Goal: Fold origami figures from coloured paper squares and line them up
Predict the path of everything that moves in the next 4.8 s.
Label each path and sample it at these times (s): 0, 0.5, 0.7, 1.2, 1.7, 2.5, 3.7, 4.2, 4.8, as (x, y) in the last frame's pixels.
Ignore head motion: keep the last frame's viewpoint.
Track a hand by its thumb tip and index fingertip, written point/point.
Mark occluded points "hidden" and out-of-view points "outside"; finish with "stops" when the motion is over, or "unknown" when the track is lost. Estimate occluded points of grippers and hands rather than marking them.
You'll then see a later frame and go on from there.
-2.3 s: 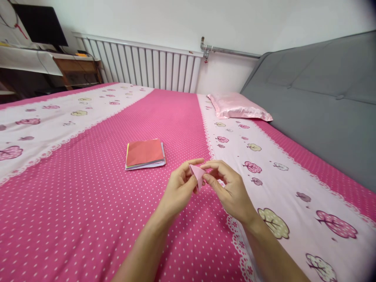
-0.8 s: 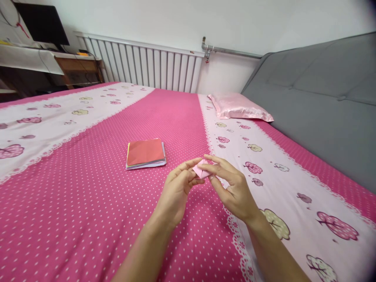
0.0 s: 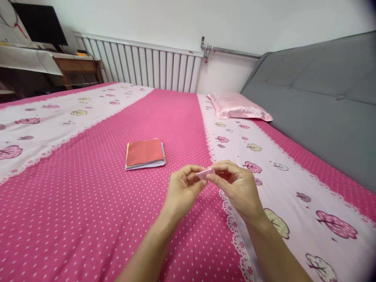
left hand: (213, 179)/(207, 173) (219, 184)/(213, 189) (217, 181)/(215, 186) (209, 176)/(205, 166) (208, 176)/(209, 172) (201, 169)/(201, 169) (196, 170)/(199, 169) (195, 169)/(196, 168) (200, 172)/(200, 172)
right hand: (208, 176)/(208, 171) (212, 177)/(218, 179) (212, 175)/(214, 175) (211, 175)/(204, 170) (208, 178)/(206, 175) (215, 172)/(216, 168) (212, 176)/(211, 170) (209, 180)/(203, 181) (206, 182)/(203, 183)

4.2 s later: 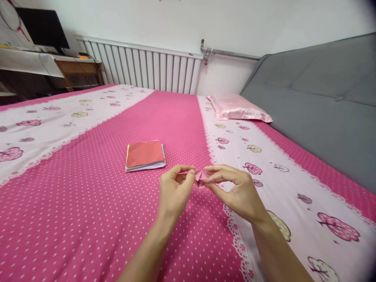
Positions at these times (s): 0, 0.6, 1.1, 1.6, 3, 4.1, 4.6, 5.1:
left hand: (195, 171)/(196, 170) (200, 174)/(200, 174) (200, 175)/(201, 174) (199, 175)/(201, 174) (199, 180)/(204, 173) (203, 183)/(207, 178) (194, 172)/(205, 172) (190, 163)/(200, 165)
right hand: (210, 182)/(204, 182) (206, 183)/(203, 184) (202, 187)/(202, 183) (202, 189)/(201, 186) (207, 183)/(197, 181) (208, 188)/(201, 186) (217, 181)/(208, 180) (205, 181)/(201, 180)

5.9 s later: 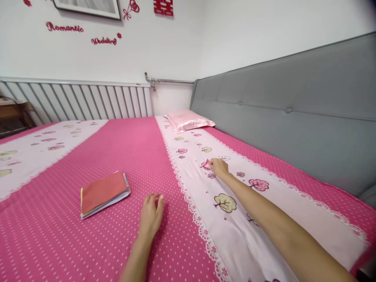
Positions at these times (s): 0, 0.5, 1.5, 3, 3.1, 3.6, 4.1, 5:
left hand: (162, 196)/(162, 195) (162, 200)/(160, 197) outside outside outside outside outside outside
right hand: (210, 166)/(211, 163) (219, 172)/(221, 163) (272, 243)/(272, 230) (274, 246)/(271, 230) (273, 246)/(272, 231) (277, 245)/(273, 230) (280, 250)/(276, 233) (235, 219)/(235, 204)

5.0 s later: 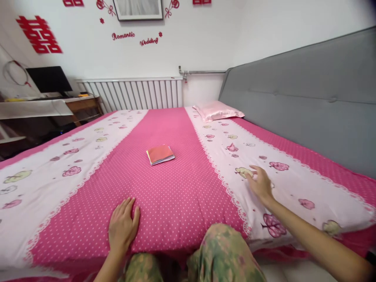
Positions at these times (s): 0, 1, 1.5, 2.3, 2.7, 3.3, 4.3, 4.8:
red paper square: (160, 153) (157, 154) (157, 152) (206, 168) (203, 167) (207, 172) stops
left hand: (138, 208)/(133, 199) (137, 212)/(134, 200) (137, 212)/(133, 201) (196, 163)/(193, 158) (207, 172)/(204, 164) (191, 161)/(187, 160) (189, 154)/(188, 152) (207, 173)/(201, 165)
right hand: (247, 172)/(249, 166) (157, 163)/(158, 158) (159, 151)/(159, 153) (210, 152)/(205, 153) (203, 171)/(201, 163) (217, 159)/(217, 156) (213, 171)/(210, 169) (206, 170)/(205, 162)

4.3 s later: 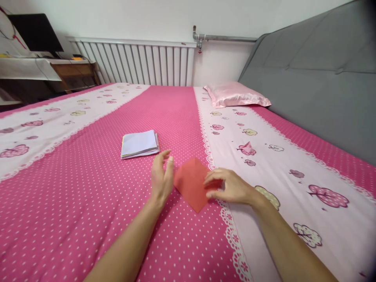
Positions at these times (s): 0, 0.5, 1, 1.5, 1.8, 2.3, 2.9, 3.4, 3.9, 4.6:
red paper square: (194, 183) (196, 183) (196, 183) (205, 179) (204, 183) (192, 173) (196, 175) (197, 173) (200, 165) (197, 166)
left hand: (170, 157)/(171, 150) (198, 188)/(193, 171) (179, 165)/(179, 165) (182, 162)/(184, 172) (192, 172)/(195, 177) (181, 167)/(183, 164) (185, 171)/(188, 167) (187, 174)/(190, 169) (192, 174)/(192, 159) (188, 167)/(187, 163)
right hand: (206, 192)/(203, 186) (197, 184)/(200, 167) (212, 176)/(212, 168) (220, 162)/(217, 153) (218, 164)/(215, 154) (216, 169)/(210, 155) (210, 178)/(206, 167) (208, 177)/(205, 173) (211, 166)/(210, 171) (211, 167)/(213, 161)

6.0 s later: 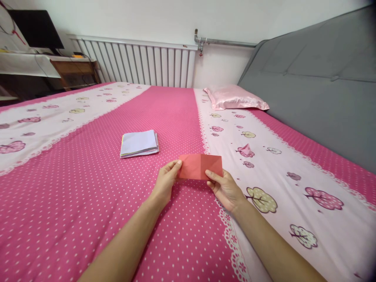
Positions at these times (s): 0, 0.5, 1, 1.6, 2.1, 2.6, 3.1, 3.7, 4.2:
red paper square: (200, 167) (207, 168) (200, 170) (199, 175) (201, 175) (204, 187) (205, 186) (199, 171) (204, 171)
left hand: (184, 162)/(185, 162) (201, 178)/(195, 159) (205, 180)/(208, 170) (204, 180)/(209, 181) (204, 183)/(204, 182) (203, 180)/(205, 189) (201, 174)/(200, 189) (191, 167)/(197, 173) (195, 178)/(192, 157)
right hand: (207, 171)/(207, 164) (204, 173)/(204, 169) (202, 174)/(198, 170) (201, 174)/(200, 170) (206, 170)/(205, 170) (204, 174)/(204, 173) (207, 169)/(207, 174) (205, 171)/(205, 168) (214, 166)/(215, 159)

